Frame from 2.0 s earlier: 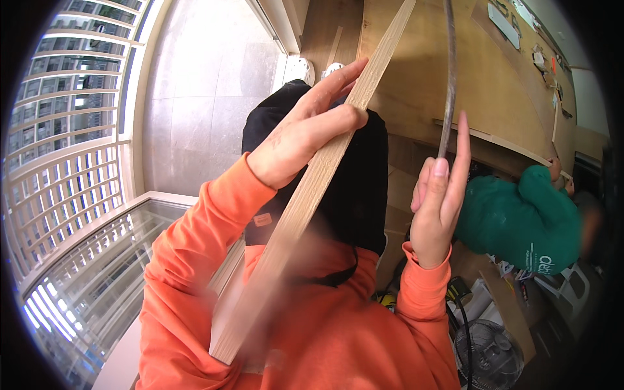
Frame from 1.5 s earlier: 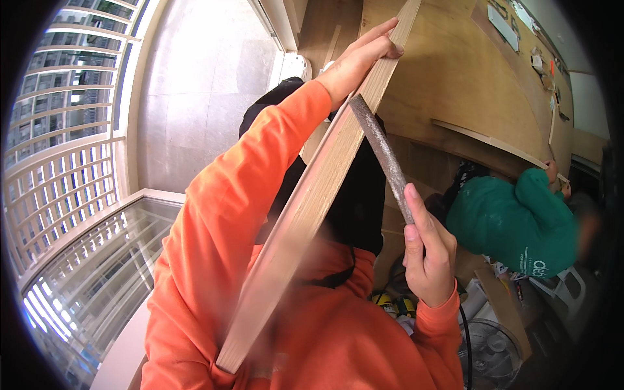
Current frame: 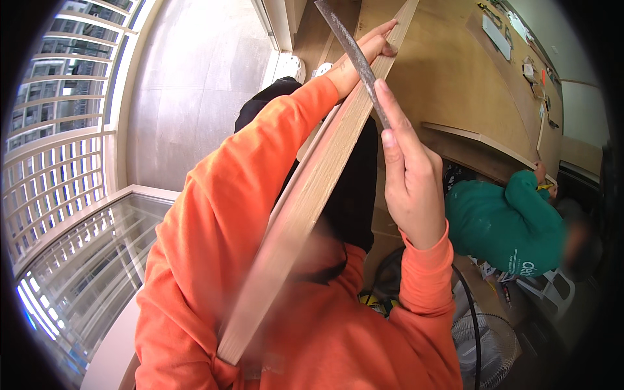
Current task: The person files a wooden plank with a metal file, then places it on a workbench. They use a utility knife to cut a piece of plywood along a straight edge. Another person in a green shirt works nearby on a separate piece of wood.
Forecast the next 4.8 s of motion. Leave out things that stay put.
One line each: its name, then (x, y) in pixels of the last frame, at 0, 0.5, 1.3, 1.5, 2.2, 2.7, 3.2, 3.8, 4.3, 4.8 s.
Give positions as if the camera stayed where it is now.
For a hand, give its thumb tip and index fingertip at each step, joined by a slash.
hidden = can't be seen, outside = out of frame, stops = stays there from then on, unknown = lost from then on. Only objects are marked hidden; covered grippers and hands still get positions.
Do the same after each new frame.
reddish plywood plank: (324, 168) (311, 162) (303, 156) (303, 156) (331, 143) (332, 151) (330, 157) (316, 156) (314, 155) (309, 157)
metal file with black and yellow handle: (369, 80) (352, 157) (342, 157) (366, 92) (392, 151) (367, 171) (331, 137) (347, 146) (356, 126) (348, 143)
left hand: (384, 49)/(396, 29) (374, 46)/(386, 21) (375, 47)/(387, 20) (375, 41)/(386, 19) (340, 139)/(334, 70) (367, 75)/(364, 52) (357, 73)/(364, 57) (345, 80)/(359, 58) (346, 87)/(356, 62) (341, 82)/(350, 61)
right hand: (392, 144)/(387, 97) (352, 202)/(373, 162) (355, 194)/(363, 152) (373, 156)/(381, 109) (382, 208)/(404, 171) (373, 220)/(388, 187) (360, 207)/(360, 166) (374, 189)/(370, 144) (386, 189)/(379, 145) (370, 200)/(370, 159)

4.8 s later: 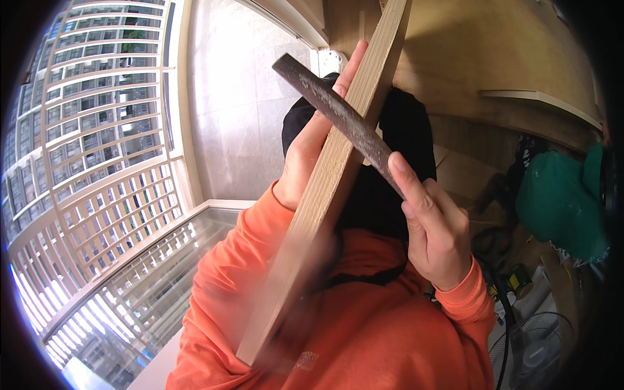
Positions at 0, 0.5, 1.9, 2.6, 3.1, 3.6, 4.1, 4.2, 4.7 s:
reddish plywood plank: (330, 171) (331, 172) (335, 173) (333, 168) (343, 169) (338, 175) (339, 164) (342, 162) (334, 176)
metal file with black and yellow handle: (371, 146) (375, 159) (414, 108) (459, 94) (393, 104) (387, 96) (412, 151) (409, 140) (399, 108)
left hand: (337, 85)/(352, 54) (338, 84)/(361, 51) (344, 84)/(364, 54) (373, 130)/(367, 41) (374, 145)/(363, 58) (369, 143)/(360, 62) (353, 176)/(361, 68) (355, 175)/(359, 68) (360, 173)/(365, 63)
right hand: (410, 204)/(393, 162) (414, 205)/(395, 163) (443, 148)/(442, 91) (472, 151)/(470, 99) (422, 155)/(406, 107) (417, 143)/(398, 94) (439, 197)/(427, 150) (438, 185)/(420, 134) (445, 171)/(415, 117)

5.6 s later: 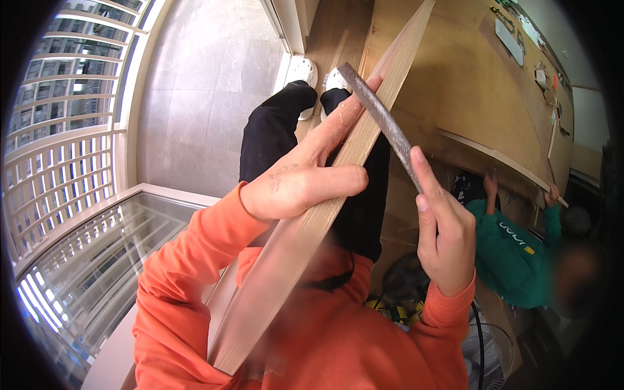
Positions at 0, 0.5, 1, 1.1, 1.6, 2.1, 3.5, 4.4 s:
reddish plywood plank: (331, 180) (334, 174) (330, 175) (332, 177) (335, 178) (331, 175) (330, 171) (346, 145)
metal file with black and yellow handle: (400, 144) (398, 143) (388, 159) (405, 139) (389, 115) (431, 101) (360, 172) (395, 73)
left hand: (359, 180)/(375, 88) (361, 180)/(376, 87) (357, 181)/(375, 86) (358, 181)/(376, 87) (358, 181)/(375, 87) (389, 130)/(383, 71) (354, 90)/(383, 75) (354, 81)/(376, 78)
right hand: (422, 194)/(416, 149) (421, 199)/(413, 157) (419, 196)/(412, 155) (423, 193)/(416, 150) (409, 186)/(403, 144) (435, 142)/(455, 105) (377, 203)/(374, 156) (401, 145)/(416, 103)

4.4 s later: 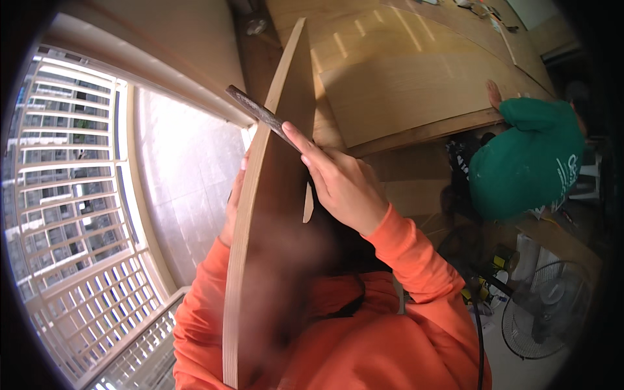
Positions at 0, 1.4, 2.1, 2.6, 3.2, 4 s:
reddish plywood plank: (273, 200) (277, 197) (278, 177) (264, 179) (264, 177) (259, 205)
metal file with black and yellow handle: (276, 125) (346, 211) (367, 132) (298, 101) (298, 106) (341, 172)
left hand: (245, 156)/(272, 135) (301, 64)/(288, 66) (291, 96)/(277, 78) (267, 99)/(256, 83) (267, 97)/(258, 81) (231, 199)/(216, 164)
right hand: (320, 172)/(304, 135) (346, 226)/(341, 215) (357, 150)/(360, 133) (301, 110)/(292, 114) (311, 115)/(303, 126) (339, 193)/(331, 195)

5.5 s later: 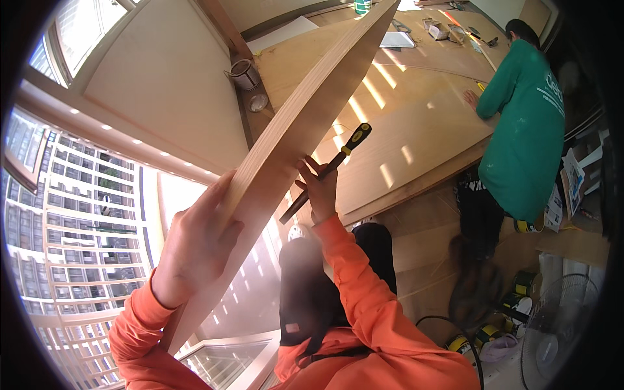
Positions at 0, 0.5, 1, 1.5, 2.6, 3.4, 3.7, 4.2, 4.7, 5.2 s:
reddish plywood plank: (278, 166) (342, 145) (360, 104) (359, 42) (348, 64) (343, 97) (344, 94) (356, 88) (369, 82) (369, 82)
metal file with black and yellow handle: (327, 171) (365, 93) (372, 55) outside (369, 23) (387, 87) (387, 80) (393, 80) (387, 108) (402, 100)
left hand: (234, 230)/(229, 179) (272, 177)/(286, 133) (293, 186)/(291, 136) (242, 140)/(255, 143) (228, 94)/(236, 115) (251, 81)/(250, 99) (257, 83)/(255, 100) (267, 87)/(266, 101) (264, 95)/(257, 96) (233, 118)/(233, 117)
right hand: (301, 160)/(317, 167) (322, 109)/(353, 115) (337, 88)/(362, 80) outside (360, 24)/(372, 27) (383, 87)/(387, 93) (385, 80)/(387, 84) (388, 80)/(390, 86) (383, 114)/(385, 117) (376, 113)/(391, 115)

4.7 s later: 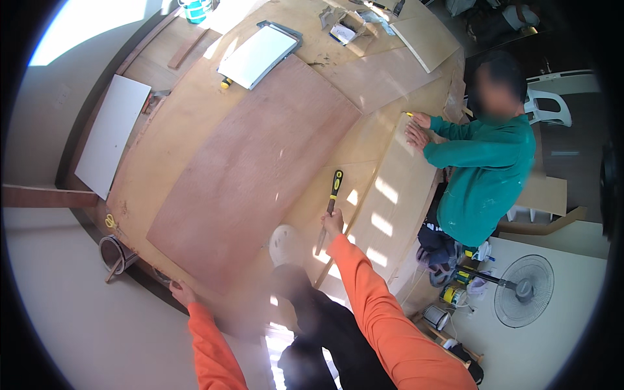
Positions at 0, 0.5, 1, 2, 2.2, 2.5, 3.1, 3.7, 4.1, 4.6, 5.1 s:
metal file with black and yellow handle: (330, 209) (351, 201) stops
black and yellow utility knife: hidden (377, 6) (377, 6) (377, 6) (377, 6) (377, 6) (377, 6) (377, 6) outside outside hidden
left hand: (179, 279)/(170, 281) (245, 380)/(234, 373) outside unknown
right hand: (325, 213)/(327, 212) (342, 253)/(353, 239) (382, 261)/(380, 259) (278, 47)/(284, 63) (301, 18)/(304, 31) outside (360, 9)/(362, 13) (360, 10)/(365, 15) outside outside unknown

